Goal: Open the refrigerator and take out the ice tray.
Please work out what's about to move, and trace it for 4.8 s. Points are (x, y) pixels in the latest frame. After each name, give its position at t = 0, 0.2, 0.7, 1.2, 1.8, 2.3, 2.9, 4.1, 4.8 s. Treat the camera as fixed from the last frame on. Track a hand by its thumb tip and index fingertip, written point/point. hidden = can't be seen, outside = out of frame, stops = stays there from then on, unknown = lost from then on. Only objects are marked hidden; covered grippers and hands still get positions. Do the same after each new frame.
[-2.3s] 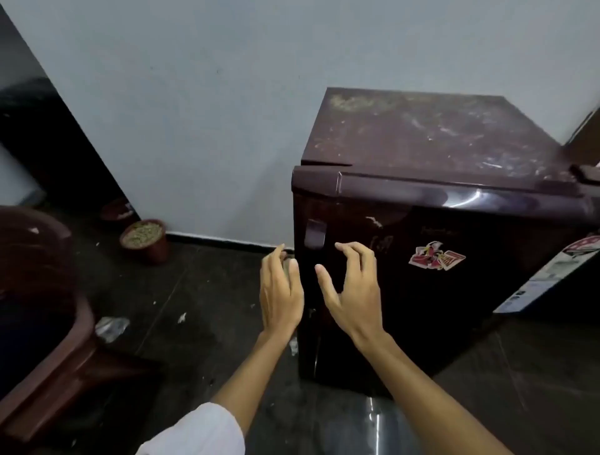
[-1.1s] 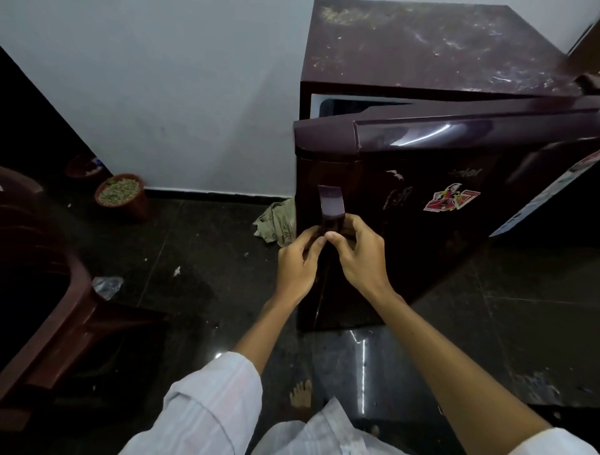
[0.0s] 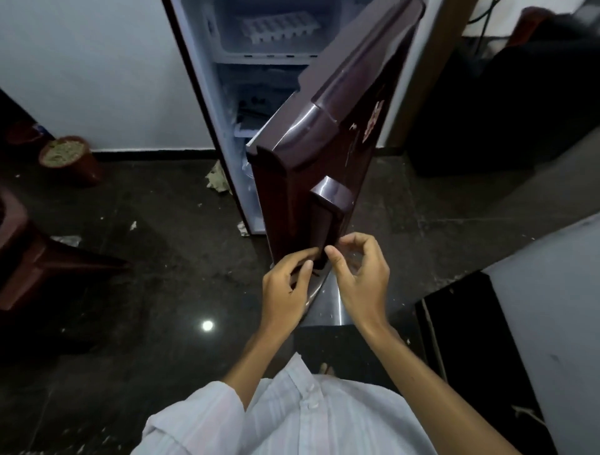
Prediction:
maroon refrigerator door: (333, 141) (340, 148) (376, 160) (420, 171) (440, 176) stops
white ice cube tray: (279, 26) (279, 26) (279, 26) (279, 26) (279, 26) (279, 26) (279, 26) (274, 40) (271, 75)
left hand: (307, 261)/(314, 249) (294, 273)/(299, 261) (346, 293)/(357, 264) (380, 286)/(394, 263) (308, 212)/(306, 195) (240, 116)/(235, 98) (252, 46)/(246, 32) (234, 42)/(238, 42) (225, 72)/(226, 66)
right hand: (330, 249)/(341, 242) (337, 272)/(348, 261) (377, 280)/(408, 259) (440, 271)/(482, 260) (315, 231)/(340, 210) (258, 116)/(282, 93) (280, 45)/(296, 24) (302, 27)/(308, 32) (312, 72)/(312, 77)

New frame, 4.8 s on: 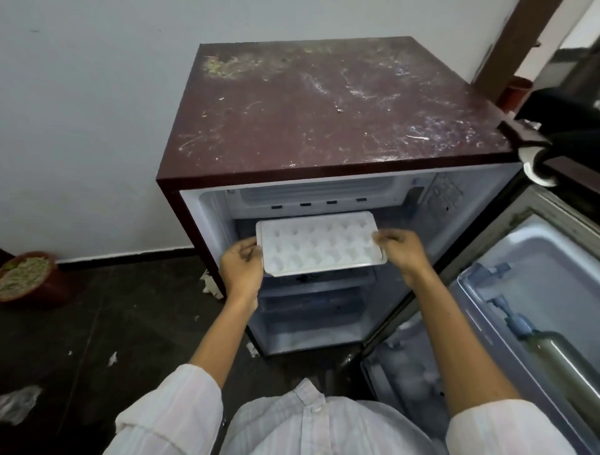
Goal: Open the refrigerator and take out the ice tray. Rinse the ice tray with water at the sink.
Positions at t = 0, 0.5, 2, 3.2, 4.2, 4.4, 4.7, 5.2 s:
white ice cube tray: (320, 243) (349, 342) hidden hidden hidden hidden hidden hidden
left hand: (256, 249)/(257, 238) (286, 309)/(288, 301) unknown
right hand: (373, 234)/(371, 236) (414, 371)/(409, 372) unknown

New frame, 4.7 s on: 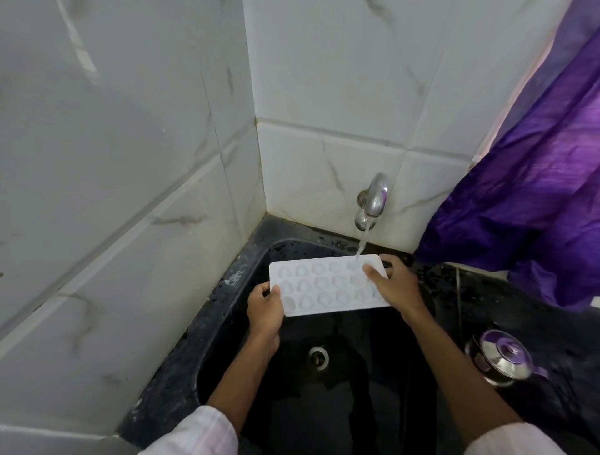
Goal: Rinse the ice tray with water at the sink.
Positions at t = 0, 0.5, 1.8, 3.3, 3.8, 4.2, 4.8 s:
white ice cube tray: (330, 285) (330, 287) (324, 285) (312, 282) (316, 282) (303, 292) (317, 284)
left hand: (275, 285)/(279, 284) (274, 284)/(278, 282) (268, 287)/(270, 284) (256, 288)/(259, 286) (257, 291)/(261, 288) (252, 292)/(256, 291) (260, 289)/(265, 287)
right hand: (367, 264)/(377, 258) (349, 265)/(371, 262) (358, 263)/(360, 263) (349, 272)/(342, 258) (354, 274)/(347, 257) (364, 223)/(357, 227) (361, 222)/(358, 219)

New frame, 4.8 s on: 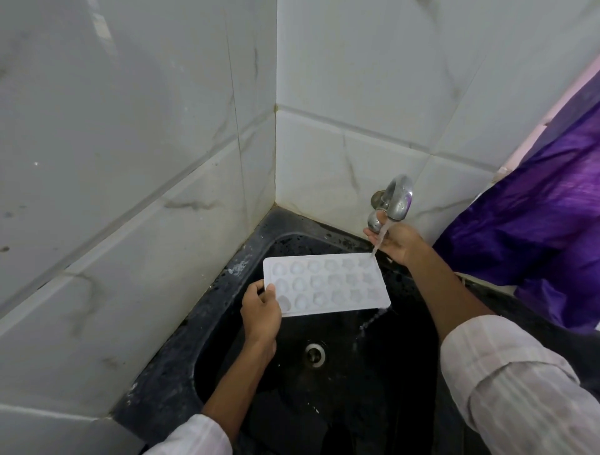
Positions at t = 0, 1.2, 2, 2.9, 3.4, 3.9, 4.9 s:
white ice cube tray: (325, 283) (325, 281) (325, 277) stops
right hand: (375, 223)/(372, 220) (377, 220)/(371, 221) (376, 219)/(372, 217) (377, 215)/(372, 216) (377, 215)/(374, 219) (374, 242)/(359, 258) (358, 267)/(356, 269)

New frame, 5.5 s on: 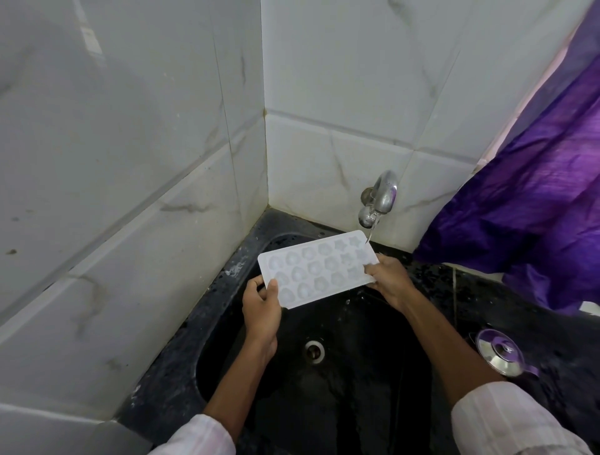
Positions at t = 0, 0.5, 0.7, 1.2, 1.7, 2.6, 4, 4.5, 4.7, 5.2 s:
white ice cube tray: (319, 268) (316, 269) (319, 271) (324, 269) (325, 264) (341, 277) (327, 273) (334, 269) (335, 266) (328, 267)
left hand: (271, 280)/(271, 276) (268, 282)/(267, 277) (271, 282)/(271, 278) (277, 279)/(278, 277) (280, 275)/(282, 273) (296, 285)/(298, 276) (283, 285)/(286, 280) (292, 277)/(294, 272) (294, 277)/(295, 271) (282, 279)/(286, 274)
right hand: (363, 271)/(356, 260) (361, 273)/(352, 260) (366, 274)/(355, 265) (372, 271)/(363, 262) (360, 244)/(362, 255) (358, 251)/(372, 266) (349, 277)/(351, 262) (355, 269)/(356, 261) (355, 262)/(361, 257) (354, 290)/(362, 270)

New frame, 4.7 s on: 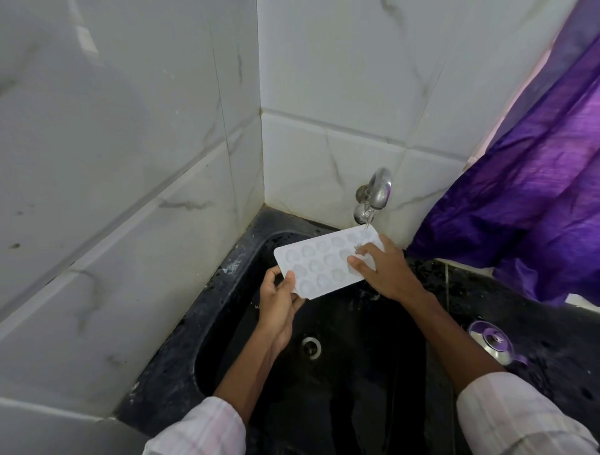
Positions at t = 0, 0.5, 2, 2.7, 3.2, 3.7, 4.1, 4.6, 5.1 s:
white ice cube tray: (332, 262) (324, 262) (329, 260) (340, 258) (340, 269) (345, 266) stops
left hand: (291, 273)/(293, 267) (280, 275)/(283, 270) (284, 276)/(286, 270) (299, 269)/(302, 263) (301, 276)/(304, 271) (306, 274)/(310, 267) (305, 272)/(308, 265) stops
right hand: (351, 257)/(356, 252) (350, 284)/(358, 265) (358, 280)/(360, 264) (353, 251)/(352, 239) (346, 262)/(346, 250) (350, 259)/(351, 246) (350, 259)/(351, 245) (354, 268)/(354, 252) (351, 269)/(354, 255)

